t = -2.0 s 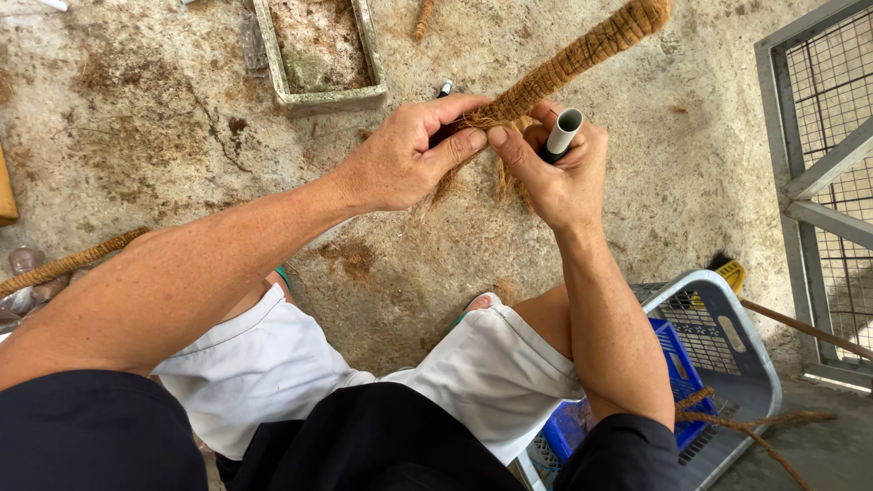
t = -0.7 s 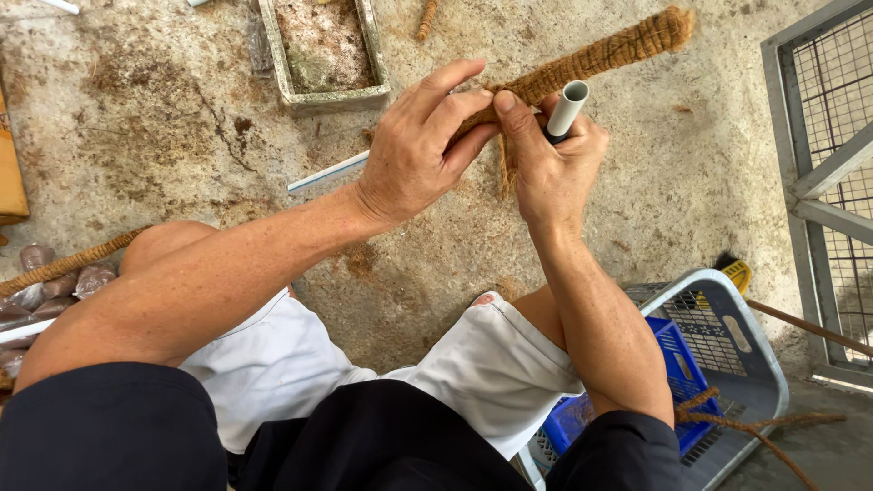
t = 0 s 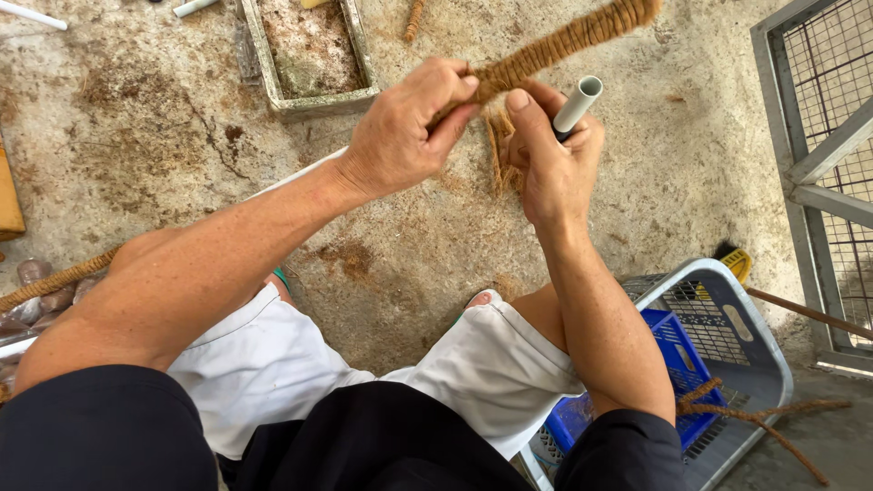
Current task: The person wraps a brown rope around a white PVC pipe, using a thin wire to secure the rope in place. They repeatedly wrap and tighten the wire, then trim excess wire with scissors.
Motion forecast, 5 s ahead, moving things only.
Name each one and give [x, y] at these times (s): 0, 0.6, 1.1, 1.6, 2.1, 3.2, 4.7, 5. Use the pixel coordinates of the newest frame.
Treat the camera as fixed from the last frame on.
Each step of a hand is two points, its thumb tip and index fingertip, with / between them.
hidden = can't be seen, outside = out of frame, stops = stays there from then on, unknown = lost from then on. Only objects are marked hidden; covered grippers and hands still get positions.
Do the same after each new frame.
long white PVC pipe wrapped in brown rope: [483, 85] [459, 82] [470, 192] [481, 232] [395, 95] [438, 106] [377, 76] [377, 80]
short pipe spool of thin black wire: [574, 109] [496, 225] [543, 193] [556, 133] [519, 139] [431, 285] [479, 210] [456, 240]
left hand: [481, 108]/[468, 102] [433, 98]/[434, 95] [432, 198]/[444, 189] [444, 239]/[445, 232] [432, 109]/[401, 99] [416, 122]/[408, 119] [408, 96]/[385, 67] [400, 93]/[385, 72]
right hand: [520, 101]/[518, 90] [450, 179]/[498, 205] [504, 163]/[535, 173] [501, 159]/[538, 162] [475, 146]/[481, 169] [443, 258]/[455, 247] [438, 192]/[473, 201] [427, 211]/[467, 220]

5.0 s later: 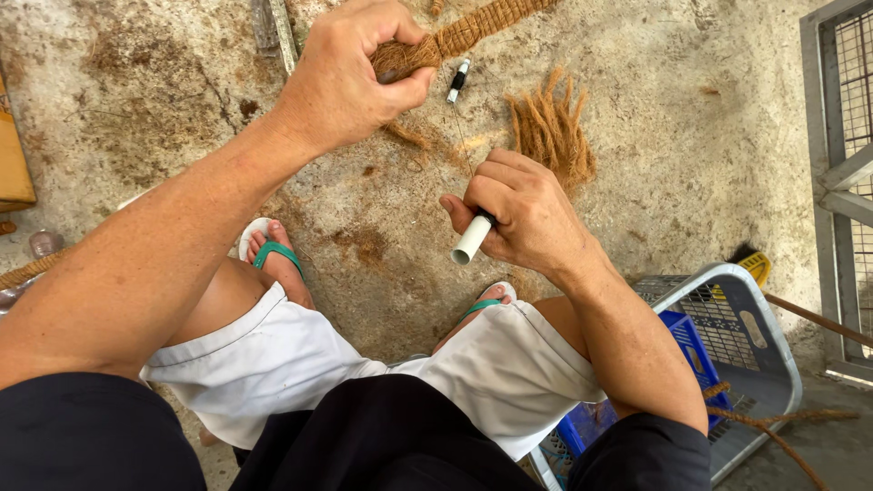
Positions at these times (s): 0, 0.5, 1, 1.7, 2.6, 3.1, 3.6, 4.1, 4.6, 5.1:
long white PVC pipe wrapped in brown rope: [398, 59] [406, 58] [460, 103] [491, 230] [397, 52] [437, 55] [481, 184] [503, 193] [414, 48] [390, 37]
short pipe spool of thin black wire: [475, 235] [460, 247] [494, 271] [581, 170] [515, 195] [465, 265] [550, 213] [556, 119] [555, 130] [498, 225]
left hand: [422, 74]/[407, 51] [425, 74]/[417, 42] [449, 127]/[432, 116] [447, 229]/[449, 229] [433, 75]/[417, 46] [425, 79]/[402, 70] [450, 186]/[451, 185] [480, 211]/[468, 202] [435, 71]/[421, 36] [413, 55]/[397, 40]
right hand: [445, 202]/[487, 214] [445, 215]/[478, 217] [489, 183]/[516, 218] [519, 158]/[565, 170] [466, 173]/[502, 189] [464, 239]/[478, 235] [515, 150]/[549, 182] [509, 140]/[546, 158] [506, 124]/[515, 152] [463, 199]/[508, 215]

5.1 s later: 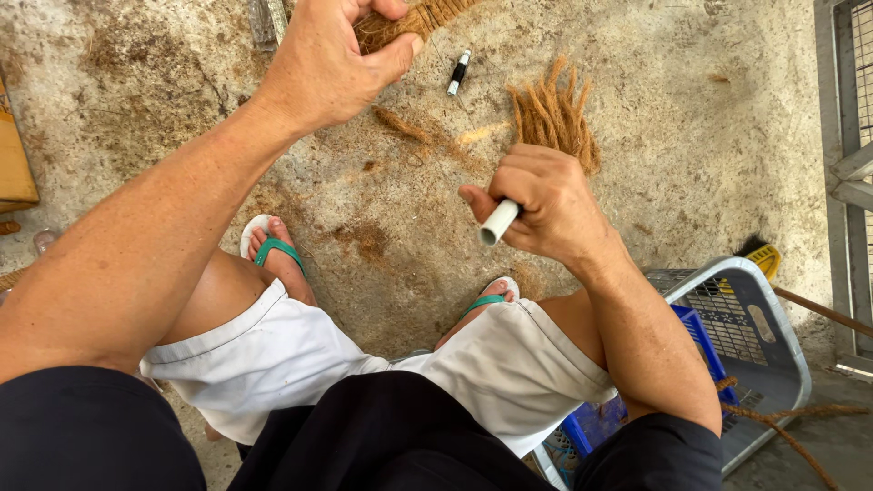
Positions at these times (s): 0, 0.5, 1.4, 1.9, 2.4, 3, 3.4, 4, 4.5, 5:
long white PVC pipe wrapped in brown rope: [389, 27] [432, 44] [499, 233] [414, 39] [411, 33] [418, 38] [461, 72] [480, 101] [492, 98] [492, 108]
short pipe spool of thin black wire: [501, 220] [457, 262] [603, 131] [563, 125] [534, 207] [503, 247] [607, 104] [592, 93] [592, 94] [580, 101]
left hand: [413, 46]/[395, 30] [425, 63]/[410, 64] [471, 242]/[455, 241] [430, 67]/[406, 26] [421, 57]/[410, 26] [450, 52]/[432, 34] [485, 86]/[463, 68] [502, 120]/[483, 93] [502, 117]/[507, 83] [503, 132]/[516, 120]
right hand: [464, 193]/[511, 209] [469, 236]/[484, 227] [543, 131]/[580, 147] [512, 125]/[517, 147] [487, 168]/[519, 183] [479, 180]/[515, 214] [529, 92]/[546, 73] [524, 82]/[554, 121] [523, 89]/[545, 131] [513, 99]/[537, 134]

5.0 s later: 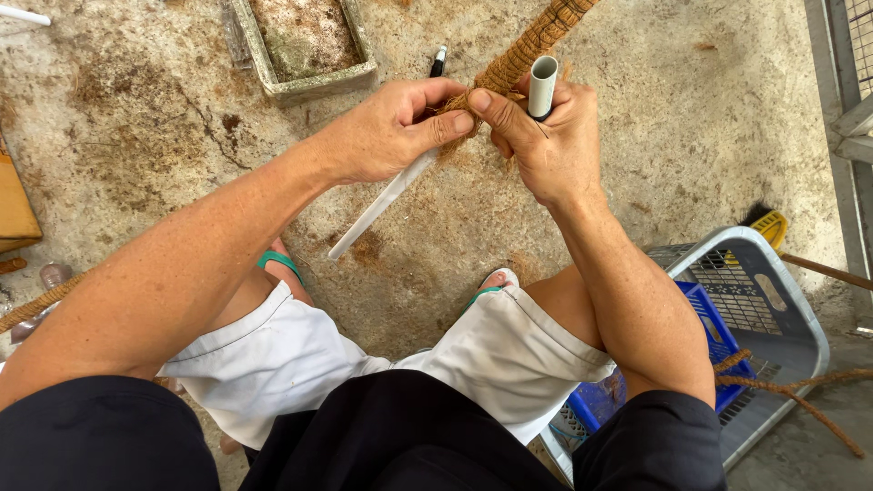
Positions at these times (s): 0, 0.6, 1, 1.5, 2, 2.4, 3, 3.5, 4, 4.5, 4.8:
long white PVC pipe wrapped in brown rope: [458, 105] [468, 96] [467, 93] [469, 113] [457, 126] [453, 120] [451, 132] [464, 111] [412, 84] [433, 78] [446, 86]
short pipe spool of thin black wire: [542, 89] [554, 78] [580, 121] [577, 140] [552, 157] [543, 152] [552, 158] [554, 166] [484, 278] [451, 262] [460, 268]
left hand: [470, 126]/[485, 115] [479, 112]/[493, 99] [450, 97]/[474, 92] [456, 127]/[454, 114] [453, 153]/[446, 120] [457, 149]/[444, 117] [466, 170]/[450, 125] [455, 132]/[449, 110] [441, 100]/[409, 82] [432, 98]/[411, 75] [410, 110]/[419, 96]
right hand: [477, 94]/[504, 126] [489, 86]/[495, 103] [500, 116]/[507, 86] [487, 132]/[514, 125] [479, 144]/[525, 145] [476, 136]/[490, 106] [475, 138]/[522, 148] [493, 143]/[511, 109] [436, 217]/[494, 237] [418, 216]/[477, 231] [443, 208]/[467, 220]

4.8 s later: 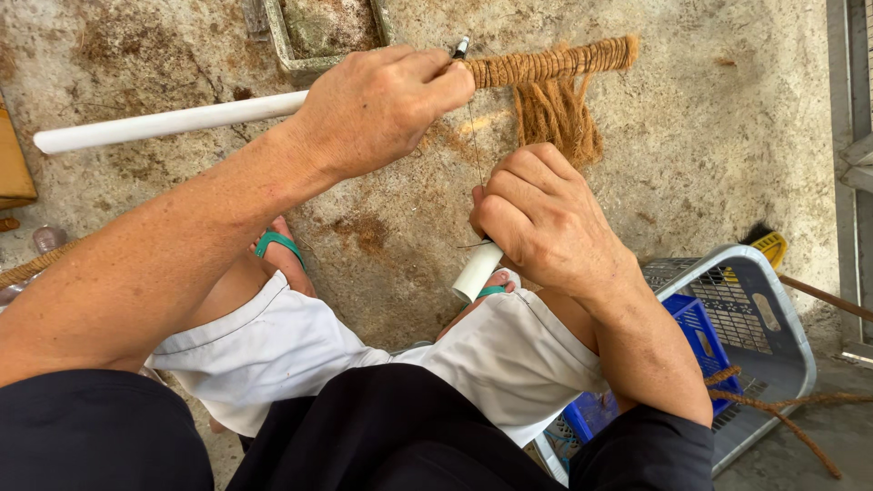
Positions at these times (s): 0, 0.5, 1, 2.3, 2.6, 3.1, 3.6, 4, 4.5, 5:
long white PVC pipe wrapped in brown rope: [479, 74] [497, 175] [507, 226] [445, 47] [447, 55] [491, 141] [494, 226] [463, 101] [456, 62] [433, 52]
short pipe spool of thin black wire: [479, 269] [575, 200] [571, 134] [496, 203] [475, 226] [502, 239] [556, 147] [562, 101] [512, 193] [467, 227]
left hand: [437, 95]/[449, 81] [473, 175]/[468, 175] [479, 226]/[467, 227] [439, 62]/[421, 53] [438, 69]/[416, 65] [455, 156]/[467, 149] [460, 233]/[446, 232] [456, 81]/[438, 83] [459, 81]/[440, 54] [453, 70]/[435, 37]
right hand: [466, 204]/[491, 220] [530, 137]/[569, 163] [513, 169]/[555, 164] [459, 179]/[507, 192] [457, 190]/[501, 205] [488, 164]/[527, 198] [501, 182]/[544, 176] [507, 112]/[526, 134] [470, 163]/[510, 178] [480, 200]/[489, 196]

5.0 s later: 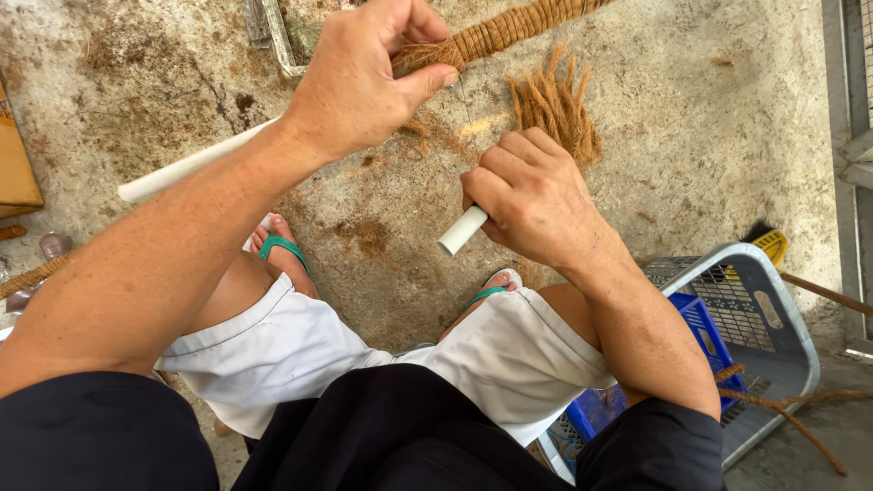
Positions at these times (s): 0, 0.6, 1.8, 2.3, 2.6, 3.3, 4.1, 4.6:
long white PVC pipe wrapped in brown rope: [430, 56] [485, 177] [456, 61] [448, 47] [443, 46] [453, 53] [482, 84] [493, 104]
short pipe spool of thin black wire: [465, 228] [529, 208] [534, 134] [529, 113] [544, 133] [533, 84] [543, 92] [567, 120]
left hand: [450, 74]/[432, 42] [454, 180]/[452, 178] [463, 80]/[461, 37] [464, 67]/[474, 12] [461, 69]/[466, 8] [473, 71]/[485, 16] [498, 97]/[498, 61] [508, 148]/[512, 81]
right hand: [478, 201]/[487, 197] [488, 165]/[528, 183] [477, 133]/[511, 132] [491, 120]/[507, 96] [495, 128]/[501, 136] [491, 71]/[479, 90] [505, 72]/[509, 124] [523, 99]/[537, 146]

